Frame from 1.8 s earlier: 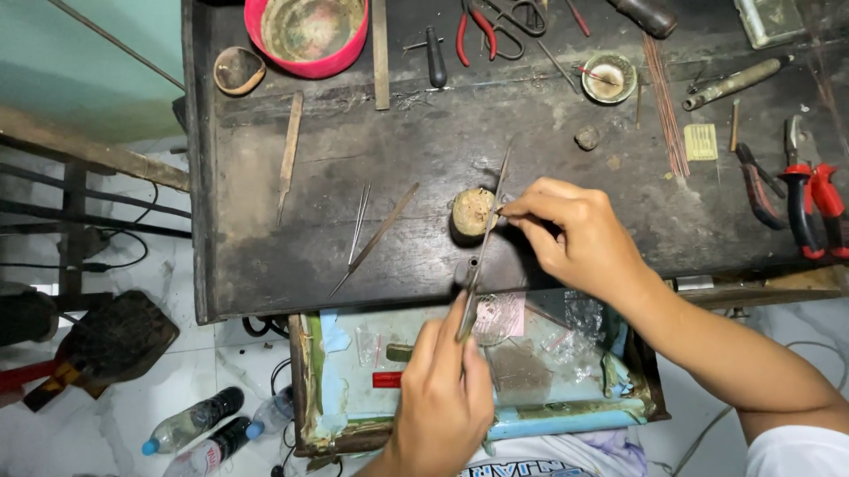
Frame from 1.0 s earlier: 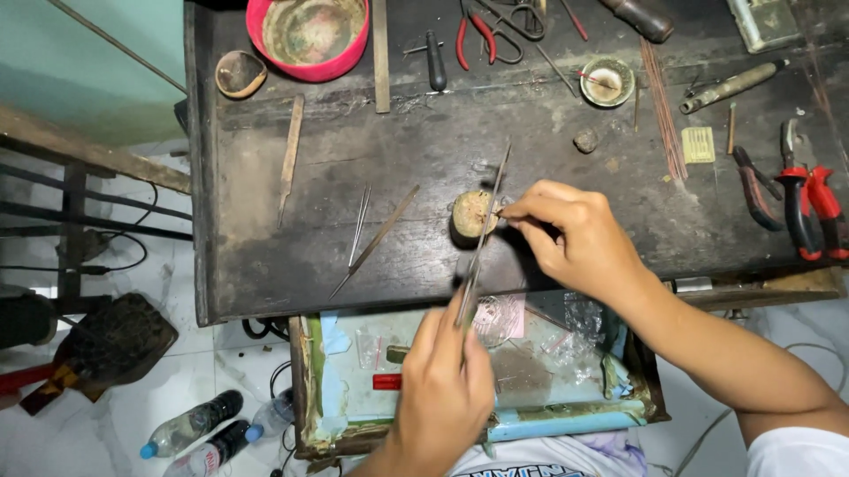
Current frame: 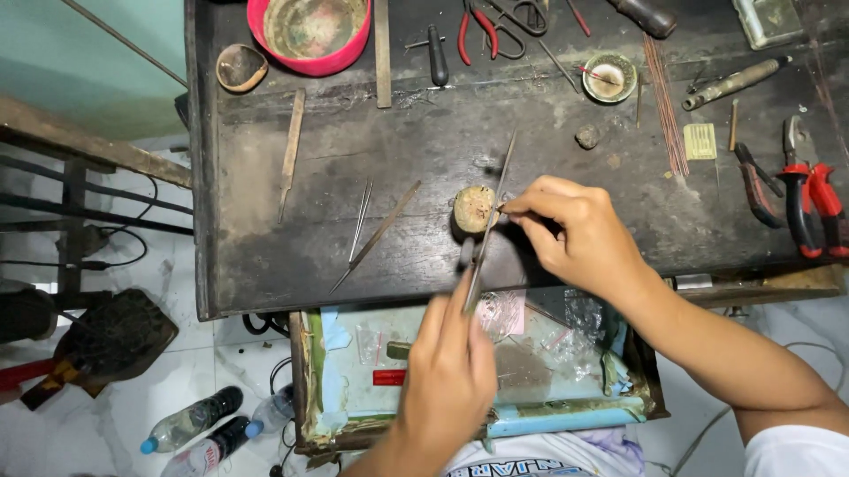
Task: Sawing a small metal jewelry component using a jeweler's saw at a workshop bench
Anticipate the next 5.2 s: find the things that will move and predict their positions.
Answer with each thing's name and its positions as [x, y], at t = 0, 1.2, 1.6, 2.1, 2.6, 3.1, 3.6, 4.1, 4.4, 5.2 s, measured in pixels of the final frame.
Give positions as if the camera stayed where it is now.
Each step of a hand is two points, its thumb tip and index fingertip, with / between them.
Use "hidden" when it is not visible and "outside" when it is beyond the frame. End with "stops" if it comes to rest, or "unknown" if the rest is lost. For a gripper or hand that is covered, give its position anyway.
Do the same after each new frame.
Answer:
jeweler's saw: [488, 229] [486, 233] [485, 236] [486, 237] [439, 235] [492, 232] [499, 239] [495, 236] [493, 236] [494, 216]
small metal jewelry piece: [500, 209] [499, 210] [508, 206] [489, 221] [503, 283] [498, 197] [491, 190] [494, 191] [493, 189] [501, 210]
left hand: [475, 320]/[472, 271] [474, 328]/[469, 281] [469, 329]/[467, 285] [473, 330]/[466, 285] [447, 333]/[440, 295] [465, 348]/[460, 300] [468, 339]/[465, 290] [468, 337]/[465, 286] [466, 337]/[464, 287] [473, 313]/[470, 269]
right hand: [516, 215]/[505, 212] [515, 215]/[504, 212] [525, 216]/[518, 215] [496, 222]/[499, 225] [505, 290]/[513, 289] [514, 197]/[509, 199] [512, 194]/[511, 196] [507, 192]/[508, 199] [509, 192]/[509, 197] [514, 215]/[507, 214]

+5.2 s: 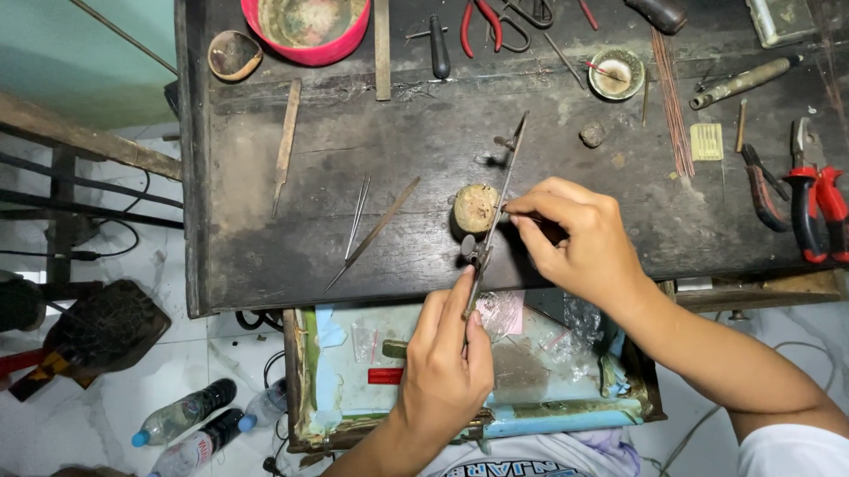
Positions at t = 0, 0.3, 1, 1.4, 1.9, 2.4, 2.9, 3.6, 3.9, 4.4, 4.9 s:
jeweler's saw: [496, 216] [499, 214] [492, 225] [494, 217] [500, 199] [494, 219] [486, 237] [492, 220] [498, 202] [487, 239] [493, 214]
left hand: [472, 316]/[470, 270] [474, 314]/[472, 267] [473, 321]/[469, 274] [474, 314]/[470, 266] [480, 292]/[477, 245] [473, 317]/[471, 269] [468, 340]/[465, 287] [474, 321]/[472, 268] [480, 296]/[475, 248] [467, 344]/[464, 288] [474, 304]/[474, 254]

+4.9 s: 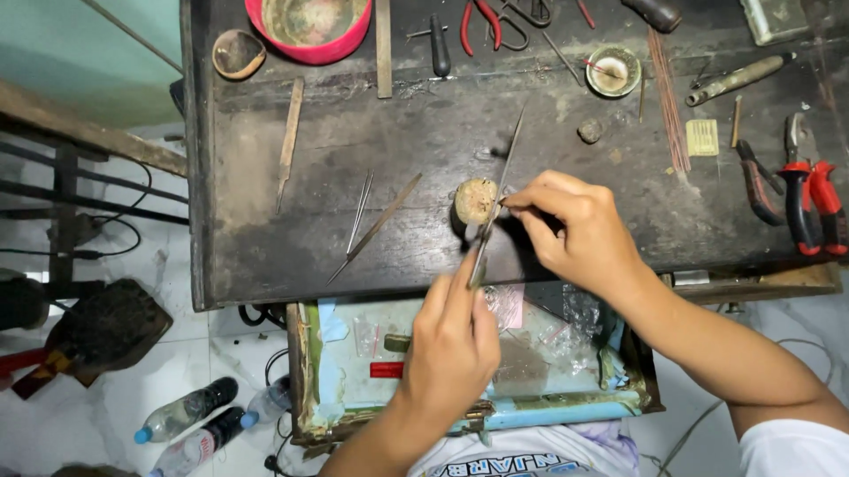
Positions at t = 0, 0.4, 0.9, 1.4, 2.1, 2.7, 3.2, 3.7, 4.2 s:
jeweler's saw: [495, 207] [500, 196] [489, 224] [365, 214] [385, 226] [504, 236] [499, 232] [497, 228] [497, 220]
small metal jewelry piece: [501, 203] [503, 203] [502, 202] [489, 247] [491, 276] [504, 187] [495, 183] stops
left hand: [477, 295]/[477, 246] [479, 290]/[475, 243] [467, 320]/[467, 273] [400, 291]/[387, 265] [419, 313]/[403, 285] [463, 344]/[467, 293] [468, 335]/[466, 287] [472, 330]/[467, 280] [473, 321]/[469, 274]
right hand: [517, 207]/[508, 206] [516, 207]/[507, 206] [516, 207]/[509, 206] [505, 248]/[494, 249] [501, 282]/[500, 282] [522, 190]/[525, 197] [512, 187]/[518, 193] stops

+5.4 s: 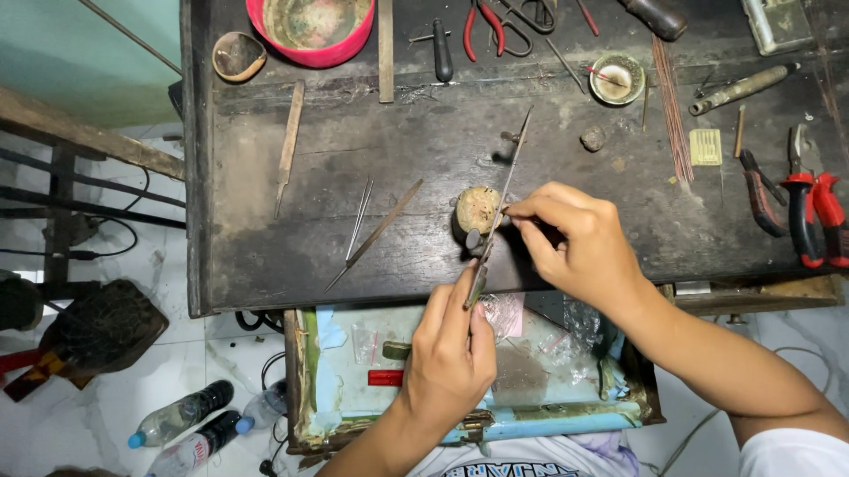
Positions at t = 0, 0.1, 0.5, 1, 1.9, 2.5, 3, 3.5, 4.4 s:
jeweler's saw: [499, 212] [499, 214] [495, 233] [487, 252] [486, 242] [495, 216] [491, 242] [494, 220] [492, 224]
left hand: [476, 309]/[472, 264] [476, 310]/[474, 263] [475, 333]/[471, 281] [468, 355]/[465, 302] [471, 337]/[471, 288] [482, 313]/[480, 262] [471, 348]/[469, 294] [479, 307]/[478, 259] [475, 324]/[474, 274]

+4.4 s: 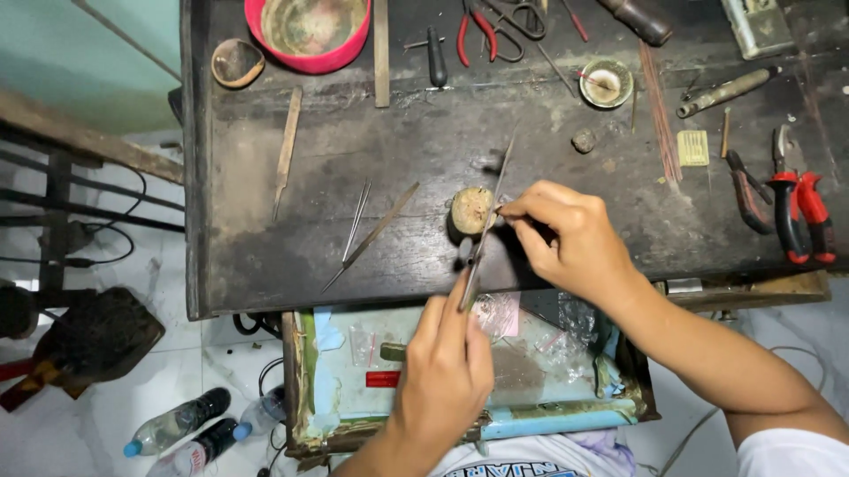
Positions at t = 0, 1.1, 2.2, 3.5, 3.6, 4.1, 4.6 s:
jeweler's saw: [487, 223] [412, 225] [421, 226] [490, 235] [492, 232] [493, 225] [476, 224]
small metal jewelry piece: [497, 211] [490, 200] [521, 235] [489, 193] [490, 192] [491, 191] [498, 210]
left hand: [472, 321]/[470, 271] [430, 306]/[419, 279] [439, 319]/[434, 302] [467, 336]/[462, 285] [469, 334]/[464, 284] [472, 326]/[466, 276] [460, 325]/[456, 281]
right hand: [514, 218]/[505, 215] [508, 199]/[494, 199] [534, 239]/[523, 236] [503, 195]/[506, 198] [504, 194]/[509, 201] [505, 195]/[509, 201] [508, 215]/[507, 214]

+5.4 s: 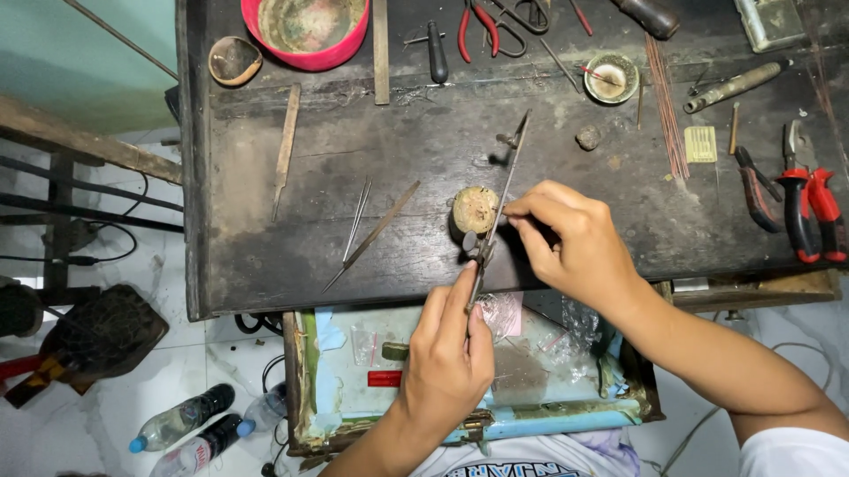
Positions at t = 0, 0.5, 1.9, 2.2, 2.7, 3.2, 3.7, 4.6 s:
jeweler's saw: [497, 215] [485, 242] [497, 202] [493, 213] [497, 201] [487, 235] [485, 235] [495, 211]
left hand: [475, 311]/[473, 267] [465, 341]/[462, 290] [481, 293]/[476, 246] [478, 309]/[473, 261] [480, 295]/[476, 247] [471, 337]/[468, 284] [469, 330]/[469, 279] [476, 310]/[473, 261]

